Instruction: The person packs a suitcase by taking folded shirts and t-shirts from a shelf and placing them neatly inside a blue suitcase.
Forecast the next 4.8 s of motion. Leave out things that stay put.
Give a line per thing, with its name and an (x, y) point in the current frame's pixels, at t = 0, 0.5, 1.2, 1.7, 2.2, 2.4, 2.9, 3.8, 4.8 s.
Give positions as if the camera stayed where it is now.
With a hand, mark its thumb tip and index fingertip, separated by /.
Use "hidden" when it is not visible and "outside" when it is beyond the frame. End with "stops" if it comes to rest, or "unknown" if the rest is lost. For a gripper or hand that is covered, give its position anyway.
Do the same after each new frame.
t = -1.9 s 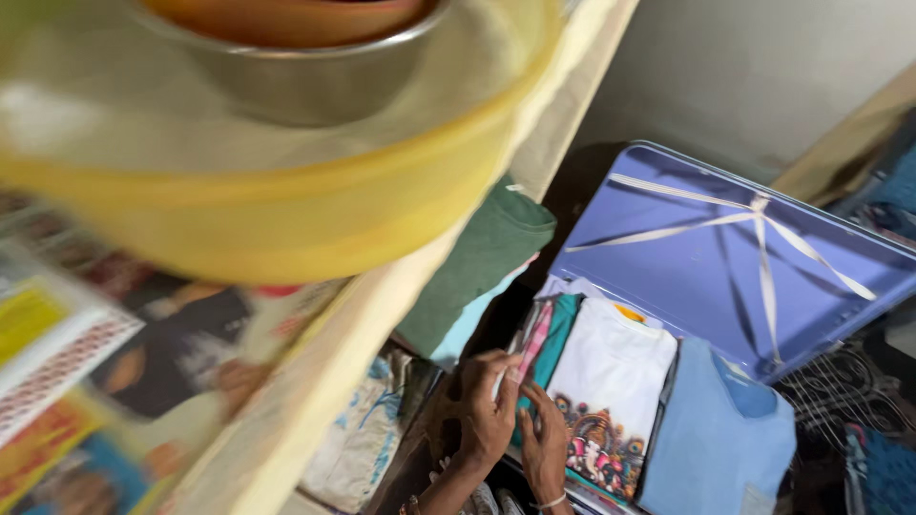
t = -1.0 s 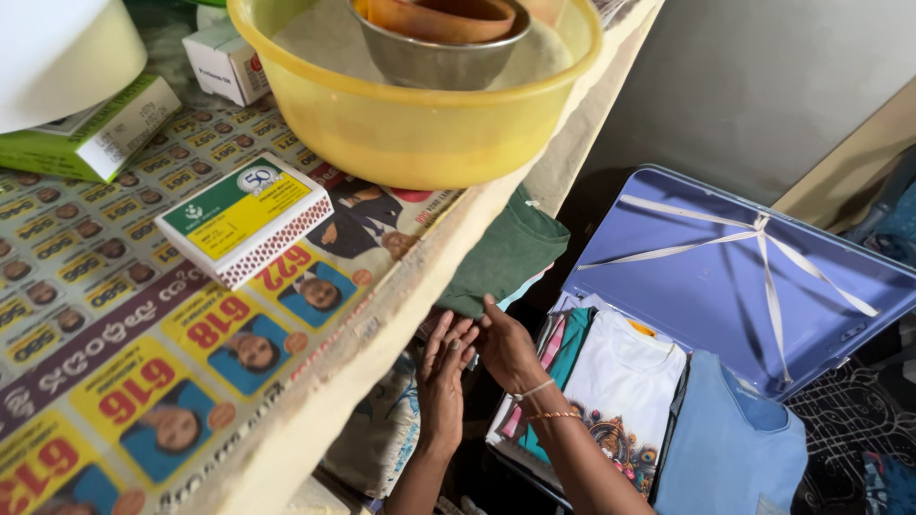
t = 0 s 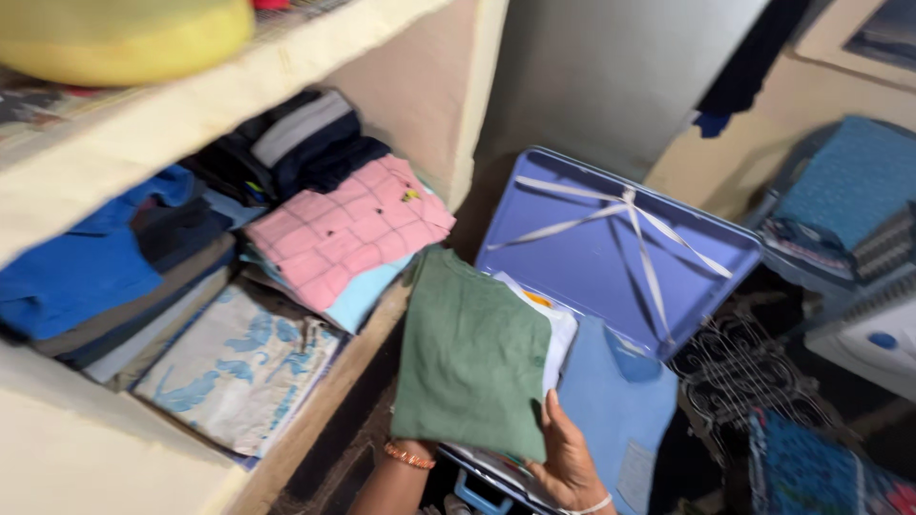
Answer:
folded green t-shirt: (472, 355) (528, 451) (522, 366) (521, 358) (517, 363) (517, 364) (514, 367) (514, 370) (505, 357)
left hand: (425, 356)/(454, 355) (457, 371)/(493, 382) (468, 401)/(460, 395) (482, 358)/(470, 347) (458, 392)/(445, 382) (454, 398)/(441, 389) (446, 405)/(434, 401) (497, 303)/(485, 295) (482, 442)/(528, 434)
right hand: (553, 398)/(526, 383) (570, 440)/(545, 426) (540, 426)/(552, 412) (535, 405)/(554, 380) (527, 433)/(537, 410) (531, 437)/(532, 419) (530, 443)/(528, 425) (541, 477)/(527, 445) (533, 468)/(539, 424)

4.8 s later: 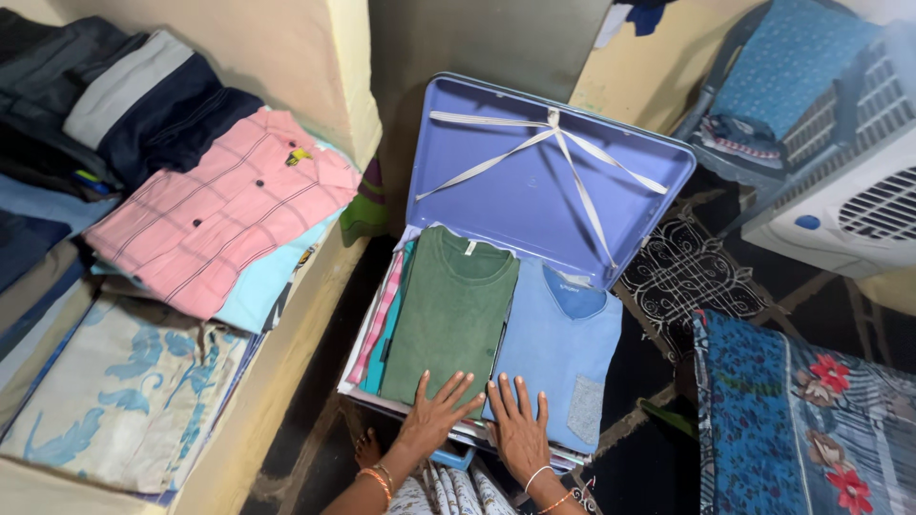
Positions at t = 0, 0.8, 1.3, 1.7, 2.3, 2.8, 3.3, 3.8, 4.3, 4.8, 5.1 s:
folded pink checked shirt: (226, 209) (226, 209) (226, 209) (226, 209) (226, 209) (226, 209) (226, 209) (226, 209) (236, 212) (247, 195) (297, 217)
left hand: (437, 410)/(482, 393) (405, 377)/(387, 371) (384, 373)/(379, 374) (428, 404)/(419, 400) (392, 379)/(373, 377) (452, 382)/(433, 340) (448, 381)/(408, 330) (278, 339)/(252, 323) (156, 271)/(145, 271) (196, 234)/(206, 228) (302, 272)/(314, 261)
right hand: (492, 426)/(492, 382) (469, 411)/(465, 373) (466, 409)/(463, 374) (481, 396)/(468, 366) (466, 432)/(458, 392) (438, 346)/(438, 312) (422, 322)/(429, 280) (439, 335)/(440, 301) (443, 376)/(436, 359) (451, 380)/(444, 366) (443, 345)/(414, 339)

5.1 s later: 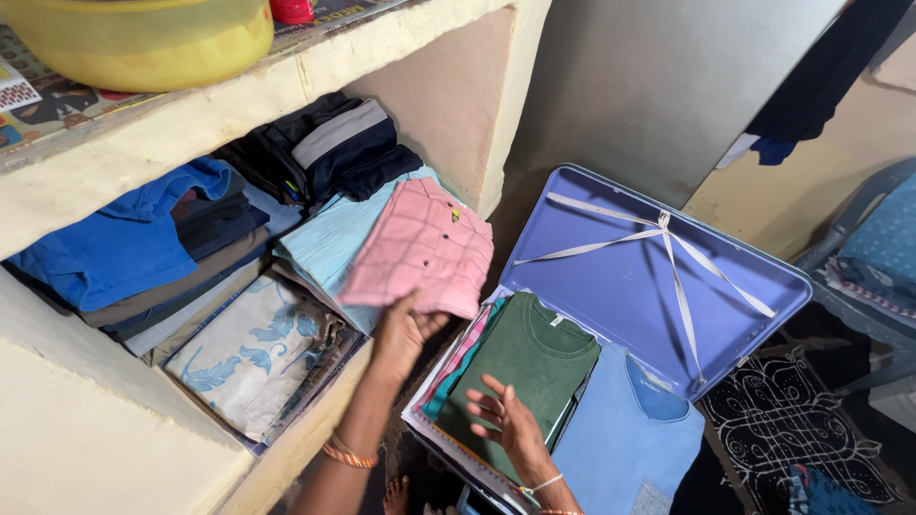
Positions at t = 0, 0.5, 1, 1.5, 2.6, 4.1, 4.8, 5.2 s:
folded pink checked shirt: (422, 249) (485, 368) (486, 378) (561, 357) (616, 462) (611, 450) stops
left hand: (416, 291)/(425, 286) (463, 415)/(474, 421) (433, 382)/(449, 391) (528, 355)/(530, 333) (587, 425)/(590, 404) (534, 475)/(529, 468) (538, 466)/(536, 467) (538, 465)/(533, 461)
right hand: (512, 387)/(485, 378) (516, 418)/(519, 396) (523, 395)/(511, 396) (608, 383)/(622, 350) (673, 475)/(687, 458) outside outside outside

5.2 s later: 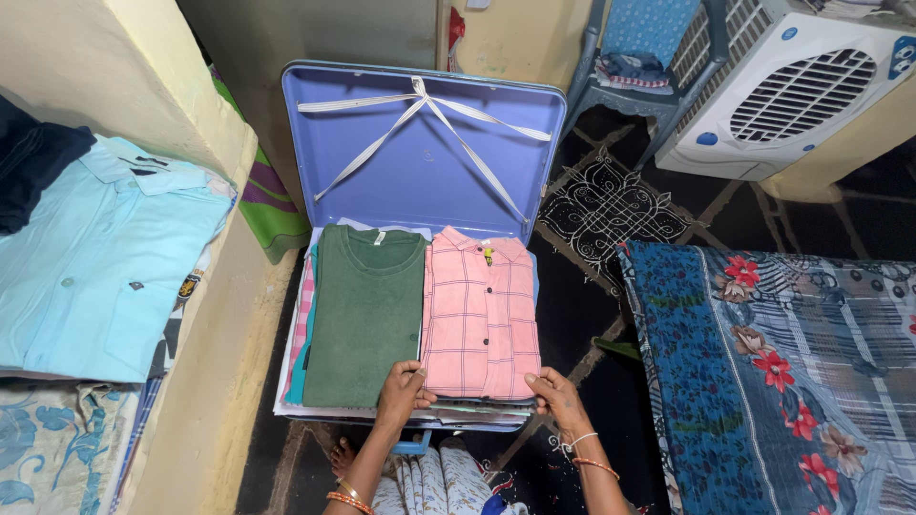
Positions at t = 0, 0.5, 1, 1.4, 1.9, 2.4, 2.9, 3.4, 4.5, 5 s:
left hand: (422, 369)/(420, 366) (427, 369)/(424, 373) (430, 374)/(420, 377) (482, 372)/(481, 354) (500, 353)/(489, 354) (491, 361)/(481, 366) (499, 372)/(491, 352) (533, 339)/(530, 310) (516, 312)/(496, 266) (465, 379)/(447, 343)
right hand: (527, 377)/(529, 385) (529, 378)/(539, 384) (521, 380)/(526, 383) (517, 379)/(523, 388) (521, 380)/(523, 391) (533, 376)/(525, 384) (532, 367)/(535, 371) (539, 389)/(546, 383) (462, 388)/(491, 348) (459, 388)/(490, 347)

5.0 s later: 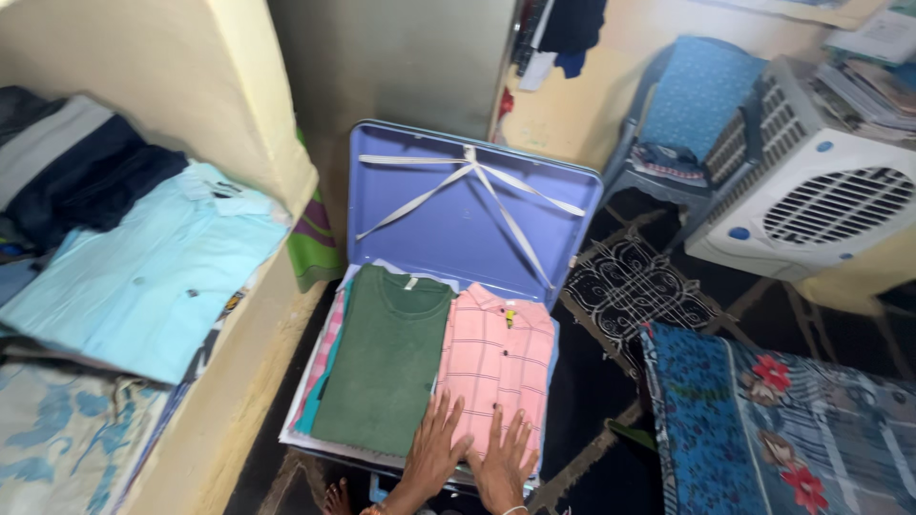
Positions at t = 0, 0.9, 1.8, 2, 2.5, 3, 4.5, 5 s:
folded light blue collared shirt: (155, 272) (160, 275) (169, 260) (184, 268) (205, 333) (272, 400) (391, 354) (385, 354)
left hand: (471, 439)/(459, 399) (138, 347)/(95, 354) (163, 309)/(153, 308) (191, 322)/(180, 315) (197, 397)/(185, 366) (156, 385)/(239, 370) (344, 384)/(333, 364) (331, 400)/(324, 392)
right hand: (463, 448)/(500, 410) (451, 416)/(454, 390) (377, 414)/(364, 407) (336, 380)/(312, 379) (281, 335)/(272, 335) (337, 369)/(326, 351) (430, 424)/(440, 396) (425, 433)/(440, 397)

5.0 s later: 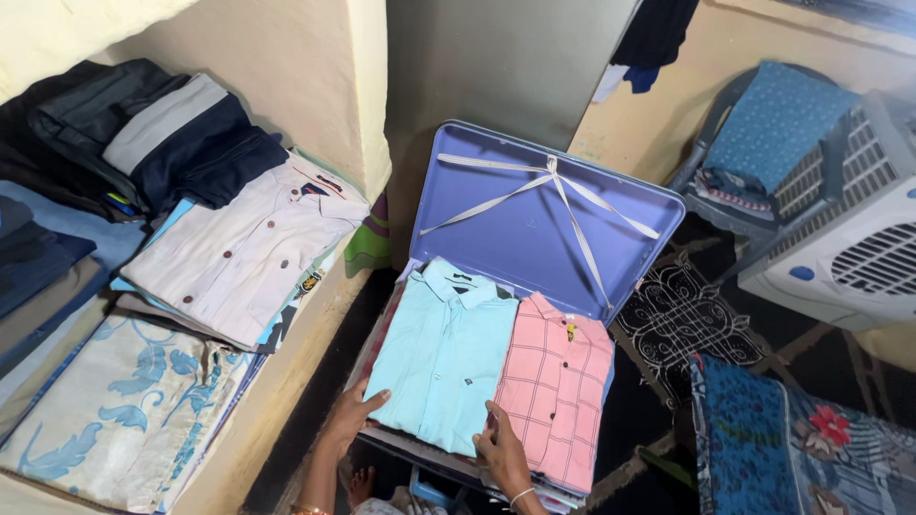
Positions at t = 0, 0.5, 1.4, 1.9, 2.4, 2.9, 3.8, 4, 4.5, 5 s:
left hand: (387, 393)/(377, 384) (379, 399)/(360, 376) (446, 444)/(443, 385) (448, 440)/(448, 379) (436, 441)/(440, 386) (442, 439)/(447, 378) (426, 431)/(471, 409) (431, 458)/(459, 405) (419, 348)/(427, 320) (422, 289)/(422, 273)
right hand: (477, 438)/(491, 404) (471, 443)/(482, 417) (442, 331)/(488, 312) (437, 326)/(493, 306) (436, 372)/(466, 355) (442, 476)/(473, 458) (502, 472)/(498, 427) (487, 465)/(499, 420) (389, 398)/(437, 365) (386, 406)/(442, 363)

